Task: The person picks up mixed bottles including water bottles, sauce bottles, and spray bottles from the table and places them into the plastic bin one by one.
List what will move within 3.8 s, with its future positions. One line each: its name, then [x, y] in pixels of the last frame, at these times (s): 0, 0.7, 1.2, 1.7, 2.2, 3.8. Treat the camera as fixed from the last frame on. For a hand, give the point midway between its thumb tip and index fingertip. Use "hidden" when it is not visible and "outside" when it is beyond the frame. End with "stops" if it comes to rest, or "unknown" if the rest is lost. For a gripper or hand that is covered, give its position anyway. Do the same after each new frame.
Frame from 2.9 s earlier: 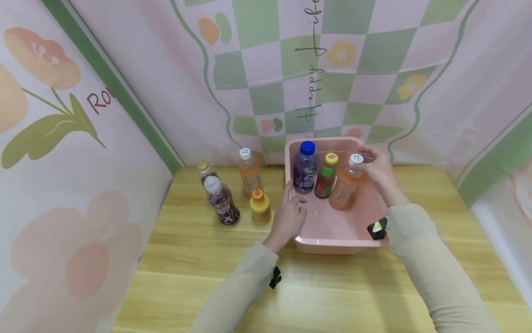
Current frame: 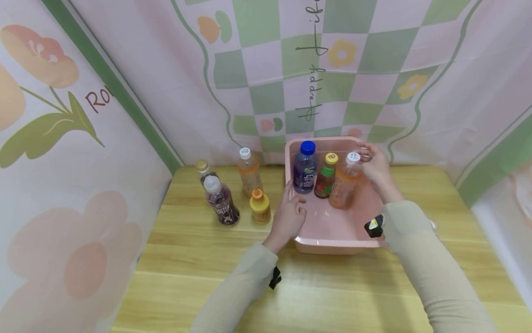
right hand: [366, 155] [369, 152] [367, 150] [367, 147] [369, 145] [432, 167]

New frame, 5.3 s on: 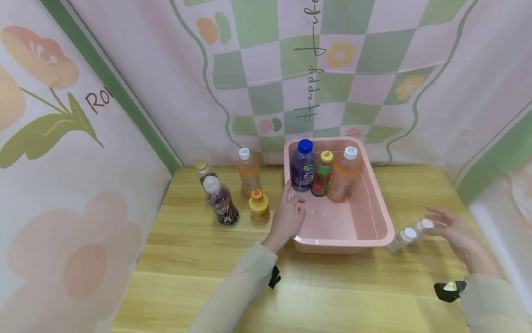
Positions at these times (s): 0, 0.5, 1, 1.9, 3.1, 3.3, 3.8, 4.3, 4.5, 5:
small clear bottle with white cap: [419, 228] [423, 224] [427, 219] [413, 182] [322, 172] [317, 172] [309, 177] [304, 185] [303, 186] [301, 191]

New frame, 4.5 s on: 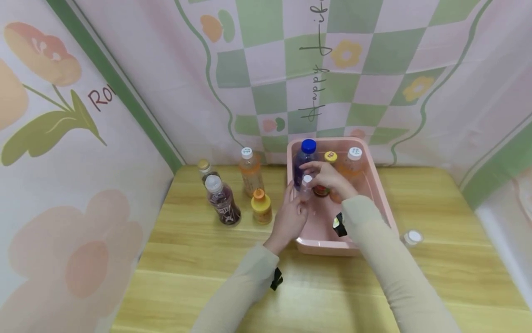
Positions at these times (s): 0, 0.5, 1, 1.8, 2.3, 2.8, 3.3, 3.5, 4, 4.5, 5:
right hand: [315, 176] [313, 182] [312, 184] [313, 185] [312, 184] [316, 177] [326, 164] [336, 158] [391, 164] [419, 185] [418, 206]

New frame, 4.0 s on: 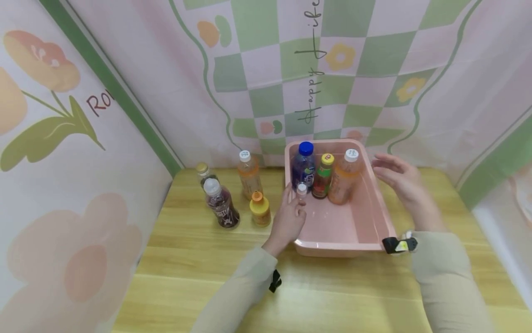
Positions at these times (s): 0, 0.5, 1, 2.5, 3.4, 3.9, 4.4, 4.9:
small clear bottle with white cap: [404, 240] [404, 240] [404, 240] [402, 239] [409, 209] [409, 187] [372, 181] [345, 182]
right hand: [387, 164] [415, 184] [415, 205] [417, 219] [448, 189] [449, 161] [396, 154] [357, 160]

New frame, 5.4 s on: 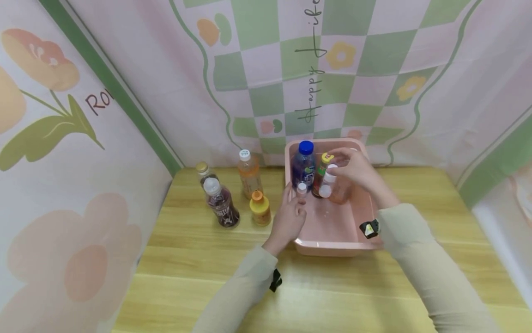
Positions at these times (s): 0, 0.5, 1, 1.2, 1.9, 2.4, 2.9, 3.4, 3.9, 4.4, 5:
small clear bottle with white cap: [328, 181] [318, 187] [314, 192] stops
right hand: [339, 162] [327, 170] [324, 177] [323, 179] [321, 183] [324, 181] [326, 173] [336, 161] [363, 157] [381, 172] [378, 184]

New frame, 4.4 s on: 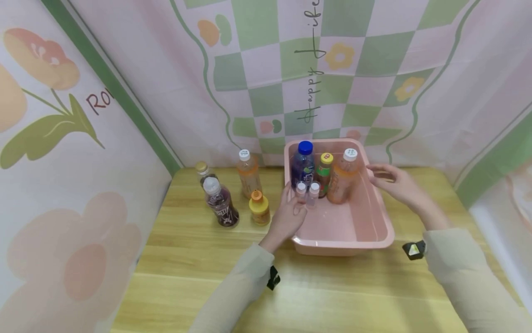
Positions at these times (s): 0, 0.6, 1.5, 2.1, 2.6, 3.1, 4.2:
left hand: [317, 204] [317, 205] [290, 182] [220, 173] [224, 182] [226, 186] [222, 173]
right hand: [380, 172] [376, 184] stops

